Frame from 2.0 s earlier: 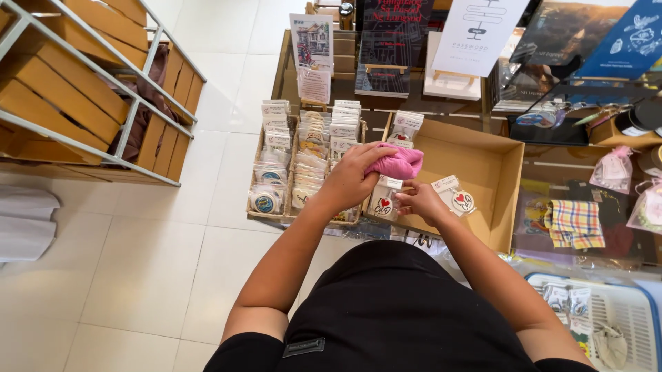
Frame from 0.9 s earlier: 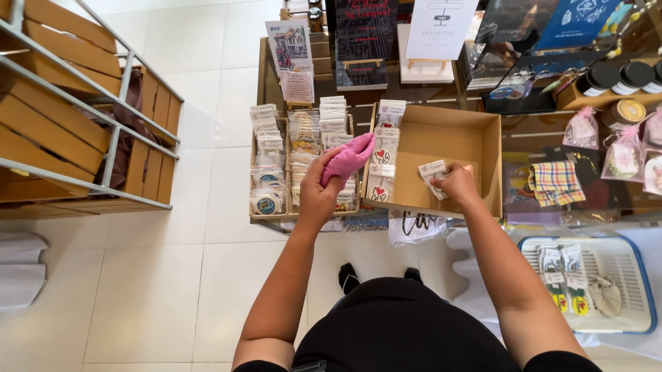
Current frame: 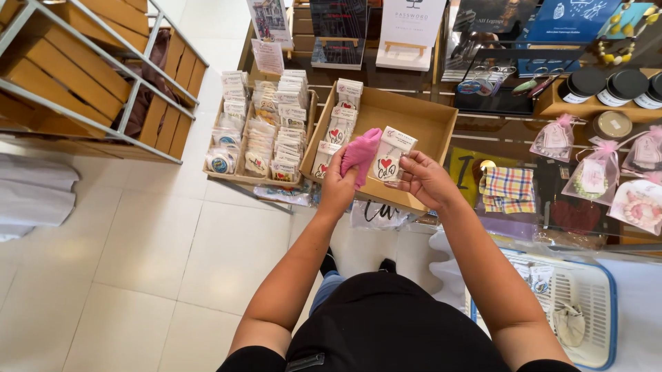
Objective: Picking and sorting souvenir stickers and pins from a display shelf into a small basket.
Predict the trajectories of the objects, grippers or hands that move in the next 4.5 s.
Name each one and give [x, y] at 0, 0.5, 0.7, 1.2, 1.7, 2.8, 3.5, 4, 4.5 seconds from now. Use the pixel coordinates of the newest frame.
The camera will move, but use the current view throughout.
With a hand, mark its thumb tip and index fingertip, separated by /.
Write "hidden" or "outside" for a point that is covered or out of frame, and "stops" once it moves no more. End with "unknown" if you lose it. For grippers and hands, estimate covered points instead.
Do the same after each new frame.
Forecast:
pink cloth: [361, 153] [366, 152] [367, 149] [348, 136] [323, 126] [367, 161] [338, 143] [338, 153] [412, 162]
white red-heart souvenir packet: [391, 155] [403, 152] [401, 150] [356, 136] [323, 136] [378, 158] [352, 148] [353, 152] [408, 113]
left hand: [359, 167]/[355, 144] [368, 163]/[361, 141] [367, 159]/[361, 138] [340, 147]/[336, 125] [303, 140]/[301, 116] [358, 170]/[361, 150] [316, 148]/[316, 134] [316, 163]/[321, 141] [390, 168]/[404, 153]
right hand: [403, 159]/[405, 154] [412, 163]/[404, 147] [413, 162]/[406, 145] [392, 152]/[383, 135] [362, 151]/[359, 135] [400, 153]/[394, 150] [376, 149]/[375, 151] [376, 156]/[376, 155] [422, 127]/[426, 123]

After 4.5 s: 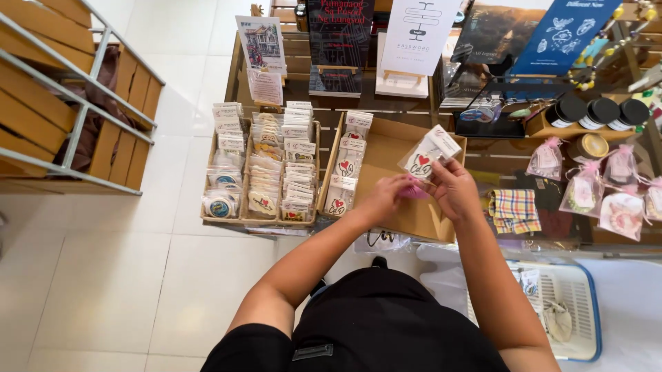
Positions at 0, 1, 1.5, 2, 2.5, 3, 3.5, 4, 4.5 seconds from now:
pink cloth: [413, 189] [396, 202] [396, 202] [396, 202] [396, 202] [396, 202] [407, 200] [409, 193] [410, 223]
white red-heart souvenir packet: [429, 153] [385, 148] [381, 151] [371, 148] [351, 159] stops
left hand: [398, 198]/[412, 184] [349, 137]/[346, 142] [350, 143]/[349, 145] [346, 157]/[346, 154] [345, 144]/[345, 143] [344, 145]/[350, 142] [404, 203]/[405, 187] [408, 201]/[410, 188] [413, 225]/[418, 219]
right hand: [434, 161]/[437, 157] [390, 154]/[391, 148] [384, 157]/[386, 151] [377, 153]/[380, 145] [361, 168]/[360, 160] [364, 169]/[368, 156] [413, 183]/[408, 167] [457, 197]/[451, 178] [459, 204]/[454, 191]

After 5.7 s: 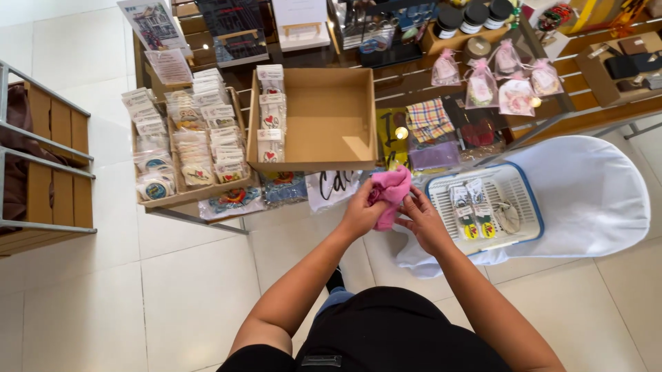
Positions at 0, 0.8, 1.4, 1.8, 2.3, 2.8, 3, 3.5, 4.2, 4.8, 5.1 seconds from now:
pink cloth: [390, 193] [550, 277] [542, 220] [525, 189] [534, 191] [506, 191] [482, 192] [472, 201] [470, 202] [547, 174] [548, 201]
packets of round blue souvenirs: hidden hidden hidden hidden hidden [502, 174] [502, 174] [468, 197] [477, 184] [552, 188] [548, 181]
left hand: [392, 204]/[393, 183] [575, 290]/[586, 260] [575, 224]/[552, 192] [563, 178]/[539, 153] [567, 178]/[538, 172] [529, 180]/[501, 179] [500, 183]/[476, 179] [484, 194]/[463, 186] [484, 198]/[463, 188] [549, 190]/[561, 165] [558, 223]/[568, 194]
right hand: [404, 196]/[406, 185] [545, 272]/[543, 262] [556, 221]/[552, 213] [535, 189]/[528, 181] [546, 193]/[540, 188] [531, 186]/[527, 182] [522, 183]/[519, 180] [466, 198]/[474, 191] [481, 181]/[486, 182] [560, 182]/[543, 182] [562, 178]/[545, 179]

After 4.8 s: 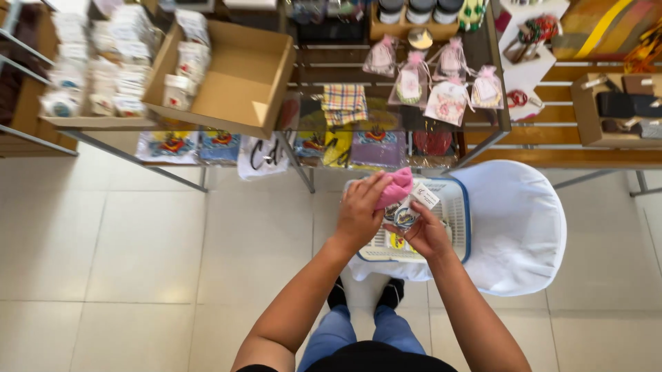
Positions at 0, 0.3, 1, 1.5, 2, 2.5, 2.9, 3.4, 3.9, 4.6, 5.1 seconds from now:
pink cloth: [394, 187] [354, 215] [339, 226] [239, 191] [134, 138] [144, 90] [168, 46] [220, 52] [205, 33] [201, 37] [182, 33]
packets of round blue souvenirs: [412, 207] [384, 194] [353, 179] [260, 151] [216, 157] [206, 107] [253, 60] [260, 46] [255, 55] [260, 54] [246, 52]
left hand: [380, 203]/[390, 178] [342, 234]/[355, 205] [322, 240]/[339, 218] [223, 202]/[237, 183] [129, 155]/[131, 129] [140, 108]/[145, 84] [165, 63]/[164, 41] [224, 52]/[223, 34] [201, 35]/[204, 19] [195, 47]/[198, 27] [184, 44]/[181, 24]
right hand: [418, 202]/[407, 198] [393, 193]/[380, 191] [377, 174]/[347, 177] [273, 145]/[255, 154] [202, 148]/[208, 146] [199, 103]/[199, 105] [248, 64]/[251, 67] [255, 51]/[263, 49] [246, 58]/[263, 60] [254, 61]/[266, 66] [241, 56]/[252, 61]

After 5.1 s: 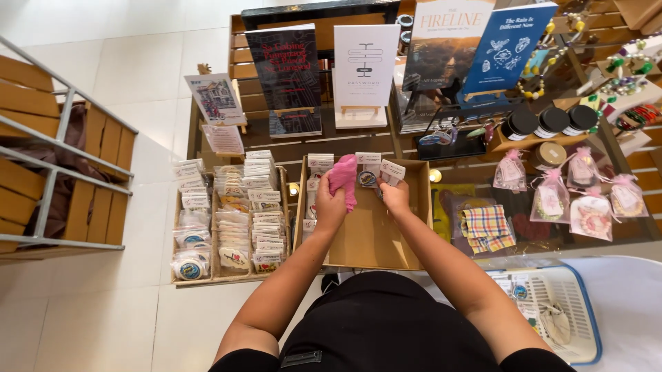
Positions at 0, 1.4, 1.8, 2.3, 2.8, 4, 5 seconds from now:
pink cloth: [344, 179] [335, 178] [335, 176] [337, 181] [334, 193] [516, 334] outside
left hand: [349, 190]/[343, 169] [338, 187]/[330, 168] [339, 186]/[331, 167] [342, 190]/[336, 170] [339, 203]/[334, 184] [521, 367]/[526, 330] outside
right hand: [375, 177]/[382, 178] [368, 175]/[375, 167] [372, 171]/[379, 166] [373, 172]/[377, 167] [367, 182]/[387, 165] [514, 340]/[514, 311] outside

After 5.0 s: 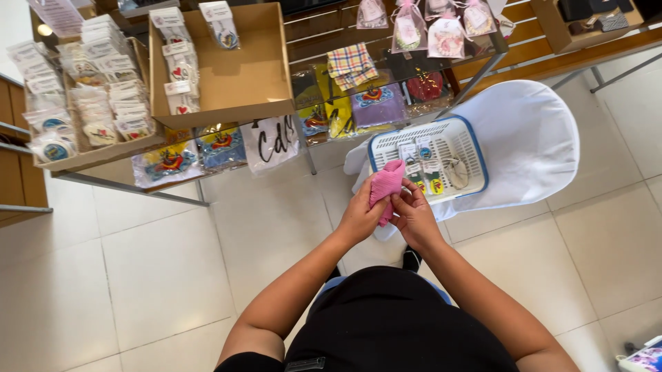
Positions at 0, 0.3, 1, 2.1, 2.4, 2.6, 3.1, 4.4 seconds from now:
pink cloth: [386, 188] [442, 178] [431, 152] [408, 146] [410, 148] [412, 149] [465, 131] [390, 167]
packets of round blue souvenirs: [425, 149] [425, 149] [425, 149] [422, 150] [424, 147] [435, 136] [480, 127] [393, 173]
left hand: [389, 200]/[384, 174] [446, 187]/[440, 164] [436, 156]/[421, 145] [413, 149]/[401, 142] [414, 151]/[403, 143] [416, 154]/[404, 145] [470, 143]/[457, 122] [380, 190]/[394, 164]
right hand: [392, 195]/[399, 179] [452, 187]/[454, 170] [452, 154]/[451, 150] [427, 144]/[430, 144] [430, 142]/[432, 141] [442, 134]/[446, 131] [493, 125]/[499, 124] [404, 159]/[396, 159]

